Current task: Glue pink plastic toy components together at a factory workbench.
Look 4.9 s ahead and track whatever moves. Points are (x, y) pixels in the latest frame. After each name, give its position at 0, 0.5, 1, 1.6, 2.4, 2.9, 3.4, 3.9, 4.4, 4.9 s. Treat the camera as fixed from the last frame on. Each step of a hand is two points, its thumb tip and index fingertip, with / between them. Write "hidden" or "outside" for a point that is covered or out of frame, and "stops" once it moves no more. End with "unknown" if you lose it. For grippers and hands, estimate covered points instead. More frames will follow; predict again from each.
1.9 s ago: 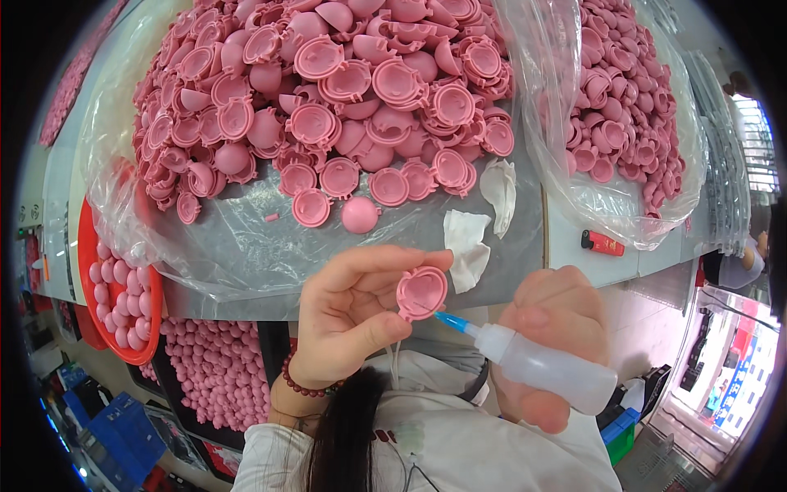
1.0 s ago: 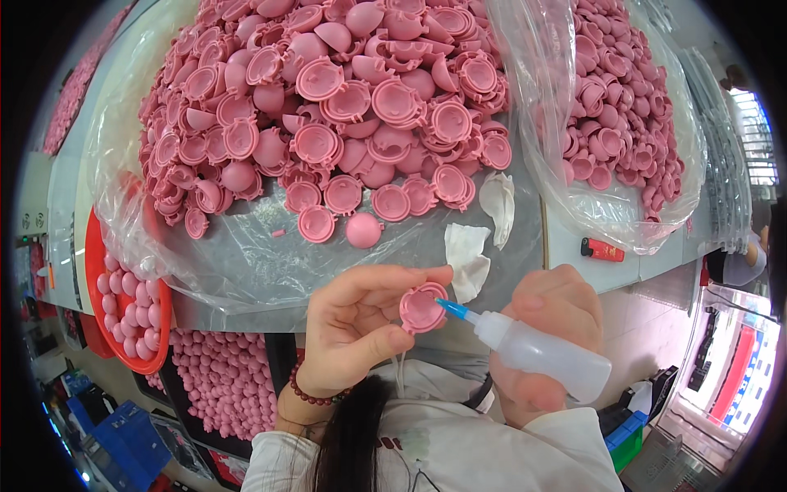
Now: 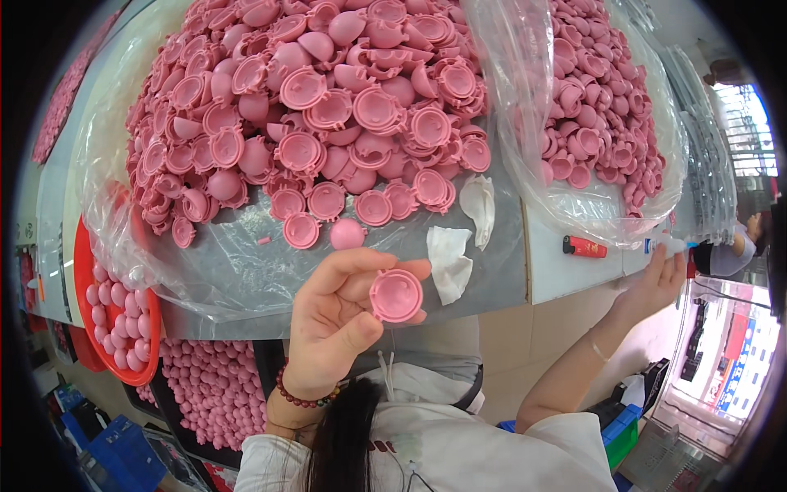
glue bottle with blue nozzle: (665, 246) (654, 247) (653, 242) (653, 242) (653, 242) (653, 242) (655, 244) (654, 262) (540, 261) (544, 270)
pink rimmed half-shell: (396, 295) (384, 293) (381, 294) (388, 295) (422, 304) (415, 307) (420, 319) (411, 309) (403, 294) (120, 298)
pink domed toy cap: hidden hidden (579, 177) (512, 257) (435, 305) (419, 314) (423, 326) (415, 316) (406, 300) (119, 296)
left hand: (379, 325)/(384, 253) (363, 315)/(369, 252) (360, 317)/(366, 252) (372, 317)/(371, 246) (421, 333)/(416, 275) (433, 344)/(421, 278) (432, 357)/(424, 298) (420, 351)/(403, 291) (409, 326)/(393, 266) (123, 303)/(103, 285)
right hand: (664, 249)/(677, 245) (659, 240)/(677, 255) (577, 188)/(589, 171) (515, 275)/(528, 242) (438, 329)/(442, 285) (544, 297)/(576, 276) (658, 240)/(670, 247) (665, 262)/(660, 244) (546, 270)/(520, 238) (554, 280)/(524, 248)

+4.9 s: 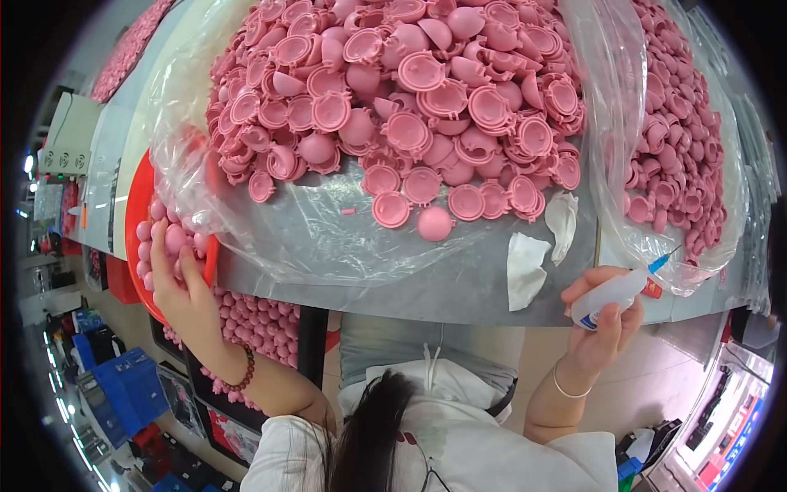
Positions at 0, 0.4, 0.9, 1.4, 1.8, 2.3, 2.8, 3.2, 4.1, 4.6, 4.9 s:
glue bottle with blue nozzle: (610, 296) (611, 299) (613, 296) (581, 324) (590, 320) (622, 326) (585, 362) (596, 359) (594, 365) (679, 331) (716, 313)
pink rimmed half-shell: (261, 186) (261, 186) (301, 221) (495, 312) (482, 312) (491, 294) (494, 295) (494, 298) (490, 294) (485, 291) (467, 291)
left hand: (179, 244)/(160, 222) (186, 213)/(163, 188) (305, 232)/(297, 228) (501, 340)/(504, 291) (496, 341)/(508, 286) (472, 315)/(496, 250) (477, 313)/(497, 257) (484, 313)/(495, 256) (472, 320)/(488, 262) (463, 309)/(485, 252) (447, 303)/(471, 249)
right hand: (617, 307)/(594, 271) (618, 307)/(596, 272) (624, 310)/(597, 272) (601, 348)/(551, 309) (607, 345)/(558, 297) (623, 361)/(625, 279) (551, 413)/(565, 316) (574, 407)/(580, 312) (593, 426)/(579, 321) (680, 353)/(699, 304) (710, 306)/(722, 312)

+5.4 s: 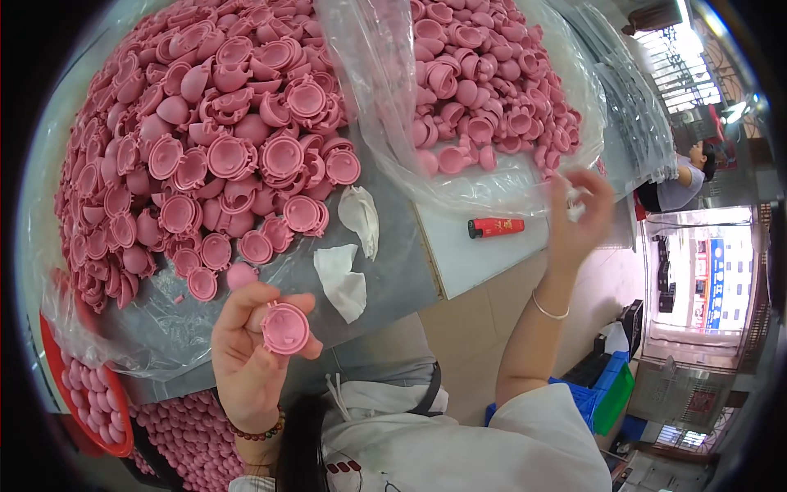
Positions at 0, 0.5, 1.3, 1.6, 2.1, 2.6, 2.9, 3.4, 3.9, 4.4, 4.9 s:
pink rimmed half-shell: (285, 328) (289, 330) (327, 331) (328, 331) (323, 333) (329, 345) (331, 348) (316, 360) (326, 361) (80, 375) hidden
pink domed toy cap: (487, 157) (409, 276) (341, 329) (341, 328) (328, 340) (334, 351) (335, 353) (321, 368) (331, 365) (80, 372) hidden
left hand: (266, 353)/(266, 279) (269, 355)/(273, 290) (332, 361)/(310, 309) (338, 363)/(314, 307) (337, 364)/(320, 304) (339, 370)/(327, 326) (342, 377)/(330, 332) (286, 363)/(329, 314) (304, 372)/(336, 322) (82, 371)/(70, 360) (91, 353)/(67, 339)
right hand: (559, 182)/(584, 180) (427, 282)/(409, 252) (352, 352)/(341, 295) (348, 343)/(339, 303) (354, 354)/(363, 294) (346, 388)/(327, 305) (348, 390)/(330, 308) (324, 380)/(308, 336) (332, 402)/(320, 336) (515, 297)/(494, 223) (531, 277)/(504, 243)

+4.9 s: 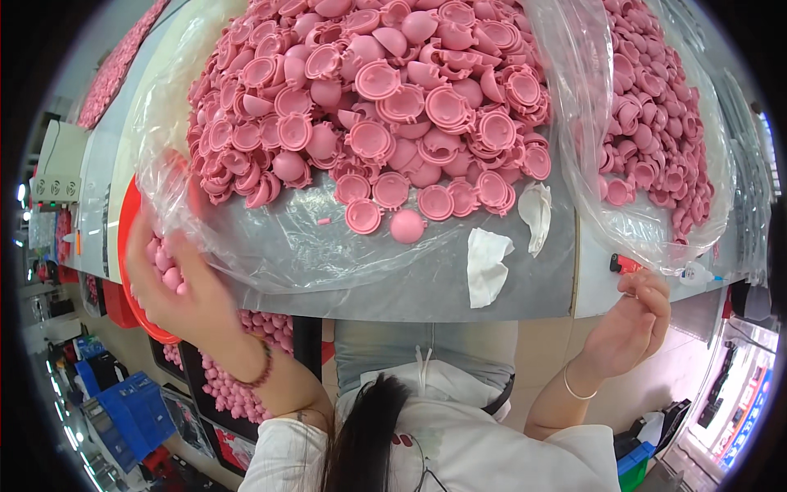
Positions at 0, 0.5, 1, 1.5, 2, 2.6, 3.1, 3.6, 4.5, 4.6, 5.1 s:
glue bottle with blue nozzle: (692, 274) (692, 274) (691, 298) (585, 269) (544, 279) (609, 317) (575, 346) (591, 338) (598, 356) (636, 331) (697, 271)
pink rimmed half-shell: hidden (324, 215) (469, 289) (470, 285) (479, 292) (480, 291) (480, 293) (482, 297) (475, 291) stops
left hand: (191, 237)/(165, 213) (319, 217)/(304, 193) (457, 310)/(440, 294) (458, 306)/(472, 288) (451, 302)/(465, 271) (466, 320)/(476, 255) (466, 324)/(475, 258) (469, 326)/(479, 260) (460, 325)/(464, 260) (460, 322)/(462, 258) (458, 318)/(456, 249)
right hand: (652, 321)/(642, 284) (707, 331)/(712, 322) (697, 301)/(694, 274) (607, 283)/(577, 218) (568, 297)/(541, 232) (611, 362)/(605, 260) (578, 418)/(548, 299) (588, 401)/(562, 280) (592, 412)/(584, 312) (638, 378)/(659, 289) (692, 267)/(707, 271)

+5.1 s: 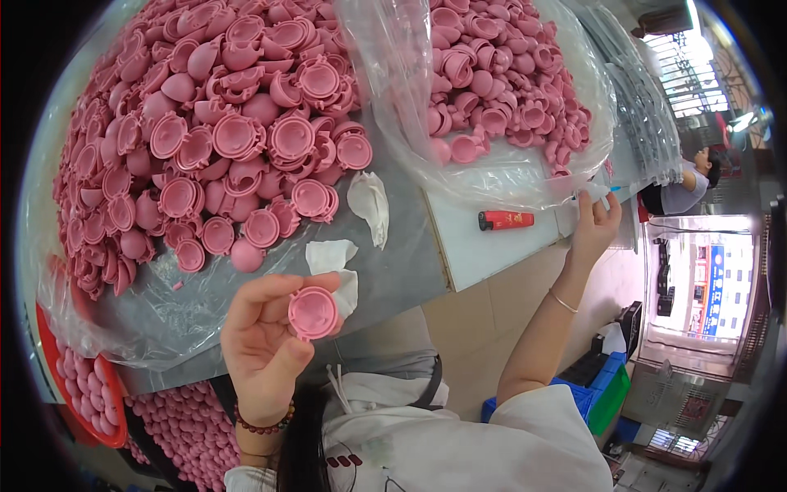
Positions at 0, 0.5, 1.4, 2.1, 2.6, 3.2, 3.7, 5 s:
pink rimmed half-shell: (314, 312) (311, 314) (339, 315) (339, 317) (348, 324) (349, 328) (295, 340) (317, 323)
pink domed toy cap: hidden (488, 142) (365, 313) (344, 324) (352, 330) (352, 333) (298, 345) (315, 325)
left hand: (307, 347)/(288, 276) (311, 349)/(291, 277) (343, 346)/(324, 279) (364, 354)/(341, 289) (366, 356)/(347, 303) (354, 349)/(345, 306) (282, 389)/(299, 305) (344, 357)/(306, 300)
right hand: (584, 194)/(604, 192) (487, 162)/(489, 124) (376, 329)/(370, 283) (362, 349)/(360, 333) (354, 381)/(338, 279) (351, 385)/(342, 286) (525, 282)/(514, 203) (402, 235)/(402, 217)

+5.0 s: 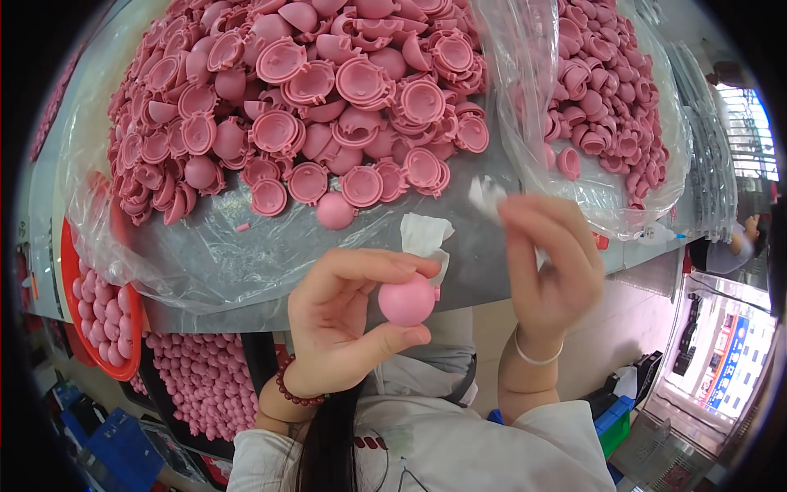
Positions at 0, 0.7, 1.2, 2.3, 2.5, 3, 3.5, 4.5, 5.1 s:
glue bottle with blue nozzle: (655, 234) (655, 234) (655, 234) (584, 267) (570, 272) (481, 292) (577, 297) (522, 348) (541, 331)
pink rimmed half-shell: (408, 298) (401, 306) (183, 353) hidden hidden hidden hidden hidden hidden
pink domed toy cap: (406, 300) (397, 308) (182, 352) hidden hidden hidden hidden hidden hidden
crumpled white tissue: (489, 199) (489, 241) (484, 212) stops
pink rimmed half-shell: (268, 197) (268, 197) (268, 197) (266, 203) (274, 233) (395, 303) (394, 288) (404, 293) (402, 294)
left hand: (425, 338)/(406, 272) (408, 356)/(392, 276) (192, 344)/(166, 321) (283, 215)/(271, 212) (294, 239)/(279, 242) (408, 322)/(414, 277) (394, 326)/(395, 248) (407, 331)/(388, 252) (399, 334)/(394, 262)
right hand: (507, 228)/(517, 210) (518, 270)/(505, 243) (661, 239)/(678, 243) (605, 282)/(569, 223) (595, 292)/(551, 230) (502, 325)/(443, 261) (611, 343)/(574, 239) (539, 440)/(495, 304) (557, 408)/(517, 282)

